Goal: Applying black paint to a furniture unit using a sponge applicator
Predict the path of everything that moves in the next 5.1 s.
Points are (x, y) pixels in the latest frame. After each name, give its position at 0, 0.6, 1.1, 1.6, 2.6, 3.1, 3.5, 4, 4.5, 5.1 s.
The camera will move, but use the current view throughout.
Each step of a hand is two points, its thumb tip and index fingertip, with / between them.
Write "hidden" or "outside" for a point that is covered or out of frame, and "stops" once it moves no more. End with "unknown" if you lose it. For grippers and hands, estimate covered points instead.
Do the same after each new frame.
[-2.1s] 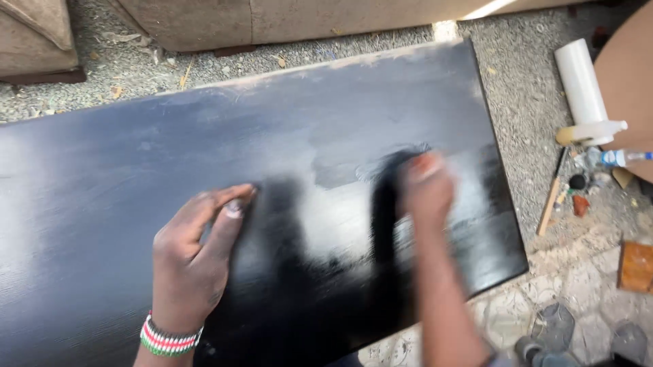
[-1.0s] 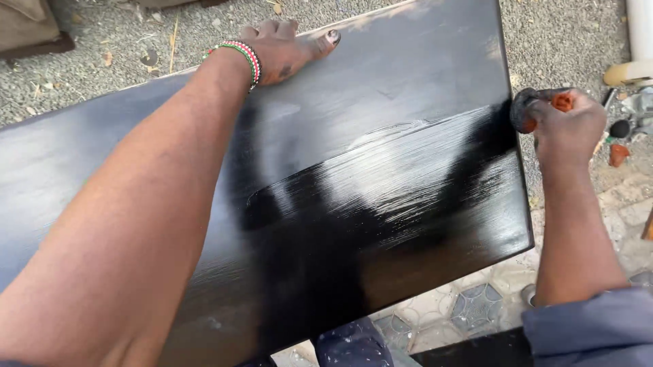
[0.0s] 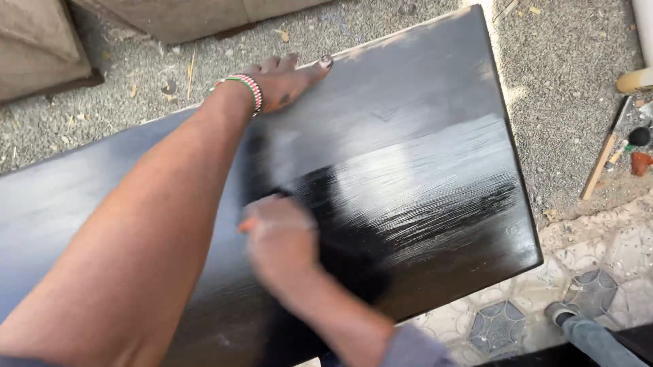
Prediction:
black sponge applicator with orange cloth: (255, 217) (235, 213) (296, 169) (534, 68) outside (302, 303) (295, 272) (290, 280) (284, 283) (379, 362)
left hand: (329, 66)/(294, 54) (327, 62)/(289, 52) (320, 56)/(284, 52) (307, 52)/(280, 49) outside (281, 340)/(283, 327) (281, 328)/(278, 311) (274, 326)/(278, 316) (270, 324)/(267, 312) outside
right hand: (249, 229)/(244, 231) (229, 237)/(229, 238) (289, 173)/(293, 184) (529, 68)/(536, 62) outside/(424, 357) (296, 308)/(300, 310) (295, 279)/(296, 276) (297, 278)/(290, 285) (290, 282)/(289, 281) (391, 357)/(376, 348)

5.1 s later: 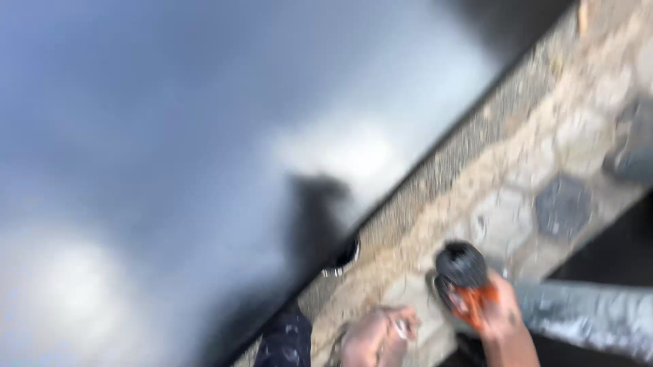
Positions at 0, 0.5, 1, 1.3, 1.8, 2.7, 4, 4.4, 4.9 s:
black sponge applicator with orange cloth: (465, 278) outside (188, 2) outside outside (154, 2) outside outside outside
left hand: (413, 311)/(414, 320) (76, 94)/(97, 70) outside outside outside outside outside outside outside
right hand: (476, 265)/(454, 265) outside (187, 15)/(185, 23) outside outside outside outside outside outside

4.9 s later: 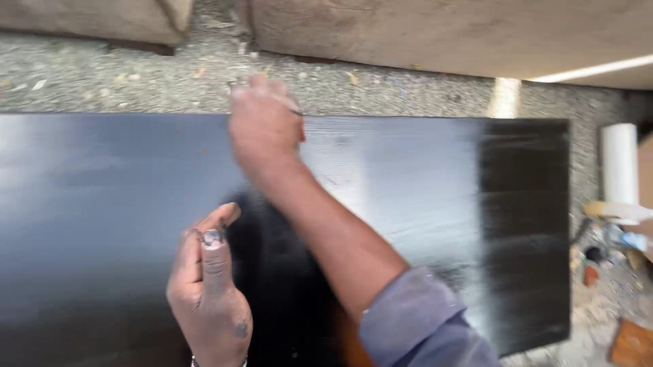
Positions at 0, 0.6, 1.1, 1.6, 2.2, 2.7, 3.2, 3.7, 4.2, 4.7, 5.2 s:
black sponge applicator with orange cloth: (291, 117) (562, 106) (559, 226) (526, 347) outside (285, 365) (279, 355) (288, 363) outside outside hidden
open purple can of black paint: hidden hidden hidden hidden (294, 319) (294, 319) (274, 301) (264, 299) outside outside outside
left hand: (213, 235)/(234, 212) (546, 241)/(527, 228) (619, 318)/(598, 311) outside outside (279, 330)/(277, 331) (270, 284)/(258, 282) (232, 333)/(239, 314) outside outside unknown
right hand: (241, 114)/(239, 115) (558, 110)/(557, 104) (556, 220)/(566, 228) (531, 351)/(529, 353) outside (293, 364)/(292, 365) (283, 356)/(282, 358) (295, 363)/(294, 366) outside outside unknown

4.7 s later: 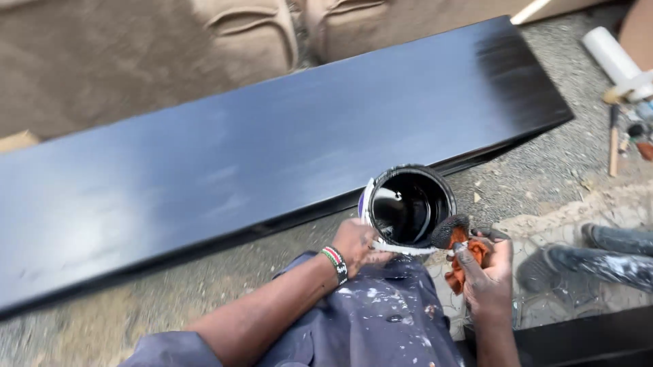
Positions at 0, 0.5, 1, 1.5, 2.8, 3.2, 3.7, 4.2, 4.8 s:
black sponge applicator with orange cloth: (456, 243) (269, 295) outside outside outside outside outside outside outside
open purple can of black paint: (408, 207) (203, 267) (47, 329) outside outside outside outside outside outside
left hand: (376, 232)/(370, 233) (186, 333)/(188, 318) outside outside outside outside outside outside outside
right hand: (464, 247)/(483, 233) (275, 297)/(282, 300) outside outside outside outside outside outside outside

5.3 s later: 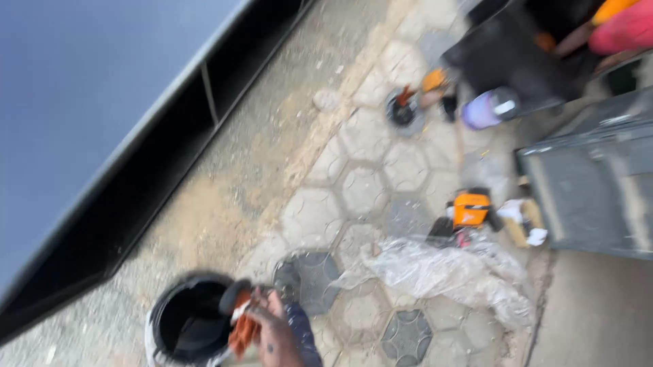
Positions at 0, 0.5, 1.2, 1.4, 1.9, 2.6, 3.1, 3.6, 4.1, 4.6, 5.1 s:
black sponge applicator with orange cloth: (240, 309) (248, 286) (291, 256) (285, 251) (267, 267) (265, 274) (289, 219) (290, 217) (292, 224) (288, 240) (291, 217)
open purple can of black paint: (194, 318) (227, 242) (295, 221) stops
left hand: (186, 326)/(208, 311) (227, 278)/(224, 278) (281, 247)/(277, 237) (266, 251)/(256, 247) (259, 281)/(264, 280) (248, 281)/(248, 276) (276, 267)/(271, 253) (274, 268)/(270, 255) (278, 264)/(275, 253) stops
right hand: (249, 309)/(255, 295) (259, 287)/(255, 283) (283, 265)/(291, 252) (281, 260)/(286, 251) (265, 276)/(268, 267) (269, 276)/(275, 268) (289, 223)/(292, 224) (291, 220)/(291, 217) (295, 218)/(293, 218) (287, 234)/(287, 237) (292, 221)/(295, 220)

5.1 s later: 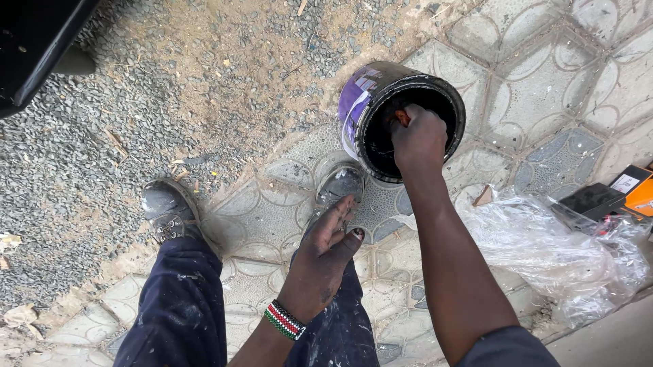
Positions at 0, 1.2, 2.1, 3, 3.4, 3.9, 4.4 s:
black sponge applicator with orange cloth: (398, 116) (394, 158) hidden hidden hidden hidden hidden
right hand: (397, 126)/(403, 126) (390, 138)/(393, 136) unknown

